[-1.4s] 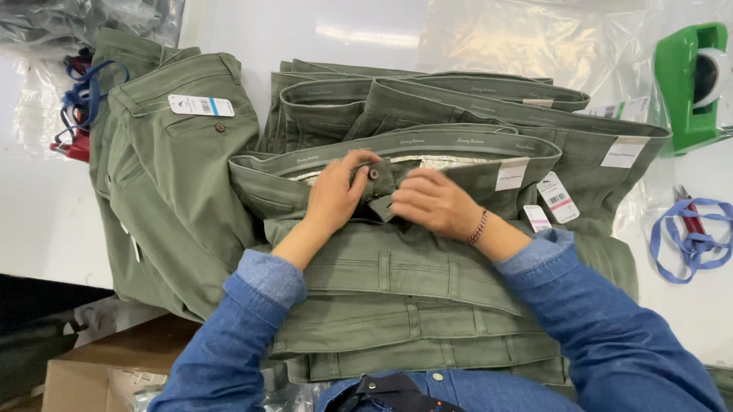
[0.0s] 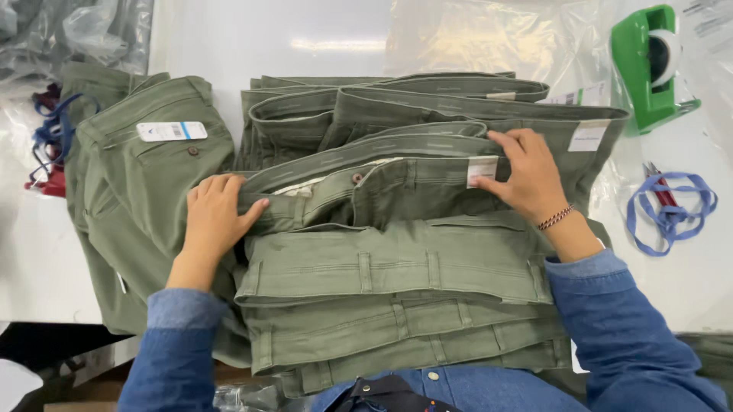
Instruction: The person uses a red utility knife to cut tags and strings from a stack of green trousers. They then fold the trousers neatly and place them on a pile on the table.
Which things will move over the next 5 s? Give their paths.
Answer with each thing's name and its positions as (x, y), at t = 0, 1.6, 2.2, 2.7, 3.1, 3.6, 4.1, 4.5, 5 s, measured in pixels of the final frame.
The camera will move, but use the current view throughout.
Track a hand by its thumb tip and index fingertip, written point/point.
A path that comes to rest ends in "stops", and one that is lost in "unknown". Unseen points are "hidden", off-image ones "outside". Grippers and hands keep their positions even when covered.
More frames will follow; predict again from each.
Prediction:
bundle of green trousers: (389, 263) (409, 215) outside outside outside outside outside outside outside
green trousers: hidden hidden (413, 179) (413, 179) (413, 179) (413, 179) (413, 179) (413, 179) (377, 234)
right hand: (475, 184)/(492, 141) (474, 176)/(464, 135) outside outside unknown

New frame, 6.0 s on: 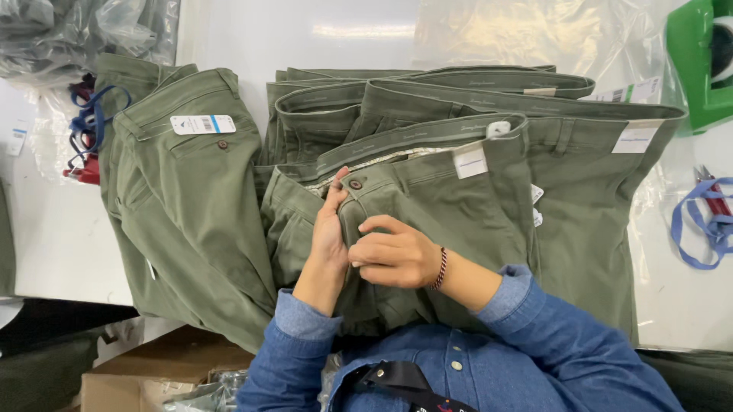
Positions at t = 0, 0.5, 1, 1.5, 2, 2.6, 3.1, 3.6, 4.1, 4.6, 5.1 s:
green trousers: (407, 229) (401, 234) (390, 231) (394, 231) (390, 236) (379, 291) stops
green trousers: hidden hidden hidden hidden hidden (393, 200) (369, 208) (369, 215) (367, 213) (372, 211) (375, 213)
left hand: (348, 204)/(348, 177) (383, 203)/(381, 171) (362, 182)/(360, 138) (363, 180)/(359, 140) (285, 186)/(260, 158) (334, 195)/(329, 196) (341, 195)/(339, 180) (328, 187)/(327, 163) (336, 176)/(342, 151) (327, 172)/(333, 153) (265, 199)/(253, 158)
right hand: (357, 274)/(368, 280) (385, 223)/(377, 217) (394, 204)/(387, 186) (384, 206)/(391, 203) (481, 182)/(503, 156) (469, 212)/(463, 205) (359, 187)/(363, 181) (346, 223)/(342, 224) (369, 196)/(361, 183) (349, 238)/(355, 229) (473, 217)/(480, 201)

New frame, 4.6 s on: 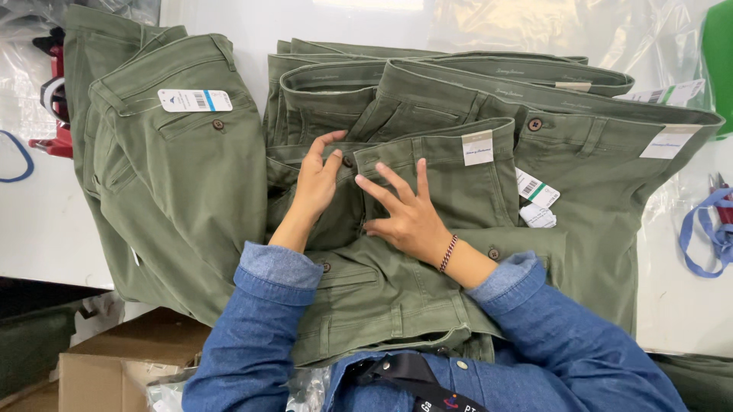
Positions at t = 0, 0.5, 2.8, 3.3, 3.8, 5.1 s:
green trousers: (389, 298) (389, 298) outside outside outside outside
green trousers: (384, 206) (385, 207) outside hidden hidden hidden
green trousers: (561, 177) (561, 177) (561, 177) (561, 177) (561, 177) (597, 200)
left hand: (337, 161)/(344, 141) (265, 186)/(252, 140) outside unknown
right hand: (360, 236)/(367, 226) (492, 219)/(502, 202) outside unknown

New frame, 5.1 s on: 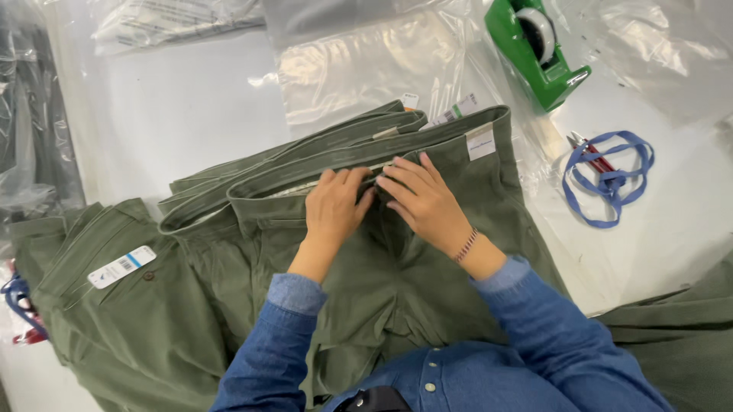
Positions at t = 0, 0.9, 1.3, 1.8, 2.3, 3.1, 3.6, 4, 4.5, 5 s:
green trousers: (384, 257) (365, 247) (358, 241) (367, 239) (378, 272) (365, 309) (365, 309) (365, 309) (365, 309) hidden
green trousers: (212, 246) (212, 246) (212, 246) (212, 246) (212, 246) (303, 230) (307, 229) (311, 225) (310, 220) (354, 304)
left hand: (371, 202)/(366, 181) (372, 208)/(373, 176) (364, 186)/(366, 153) (341, 176)/(336, 148) (316, 329)/(309, 324) (296, 209)/(296, 183) (301, 210)/(306, 190) (285, 196)/(283, 166) (214, 210)/(172, 192) (224, 253)/(231, 226)
right hand: (394, 211)/(388, 195) (381, 205)/(379, 208) (385, 209)/(382, 197) (380, 234)/(388, 230) (546, 100)/(511, 102) (313, 204)/(310, 198) (310, 216)/(306, 210) (307, 210)/(310, 204) (369, 162)/(392, 114) (361, 149)/(364, 149)

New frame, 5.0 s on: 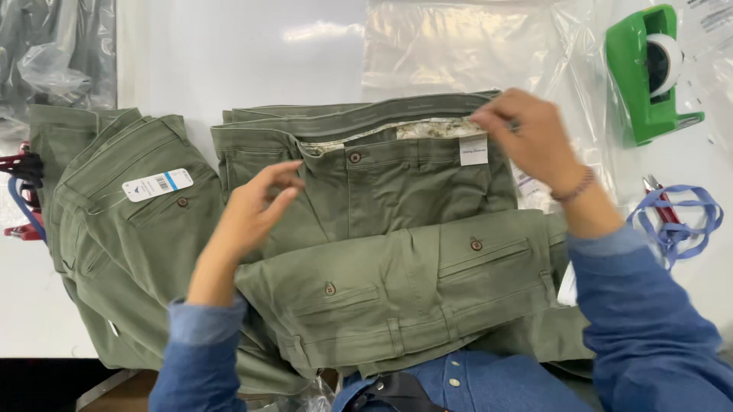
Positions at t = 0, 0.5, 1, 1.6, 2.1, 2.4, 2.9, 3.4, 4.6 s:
green trousers: (372, 189) (371, 188) (375, 182) (379, 172) (378, 242) (376, 265) (392, 246) stops
green trousers: hidden hidden hidden hidden (356, 165) (362, 168) (368, 171) (377, 172) (369, 170)
left hand: (293, 199)/(304, 173) (359, 184)/(366, 153) (343, 179)/(348, 155) (342, 148)/(343, 116) (383, 293)/(394, 281) (377, 330)/(389, 313) (360, 154)/(368, 135) (346, 154)/(352, 131) (346, 141)/(339, 102)
right hand: (474, 131)/(471, 132) (375, 174)/(370, 168) (368, 183)/(366, 178) (356, 212)/(367, 214) (420, 149)/(421, 137) (368, 153)/(366, 135) (381, 148)/(379, 149) (360, 169)/(360, 153) (395, 134)/(394, 122)

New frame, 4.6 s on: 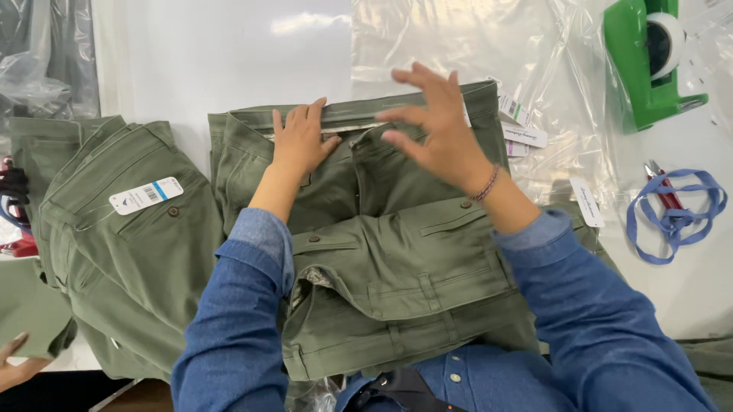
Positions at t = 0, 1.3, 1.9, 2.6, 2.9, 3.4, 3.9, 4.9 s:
red thread snips with blue lanyard: (665, 191) (665, 191) (665, 191) (665, 191) (660, 185) (531, 144) (505, 149) (595, 145)
green trousers: (361, 172) (386, 276) stops
left hand: (334, 146)/(325, 106) (335, 162)/(348, 135) (315, 155)/(312, 124) (328, 131)/(335, 109) (432, 141)/(463, 123) (462, 123)/(481, 113) (465, 130)/(481, 116) (356, 107)/(372, 94)
right hand: (381, 141)/(380, 127) (344, 152)/(339, 150) (340, 165)/(337, 161) (464, 179)/(460, 166) (657, 195)/(672, 184) (531, 145)/(521, 140) (487, 156)/(498, 148) (568, 151)/(587, 146)

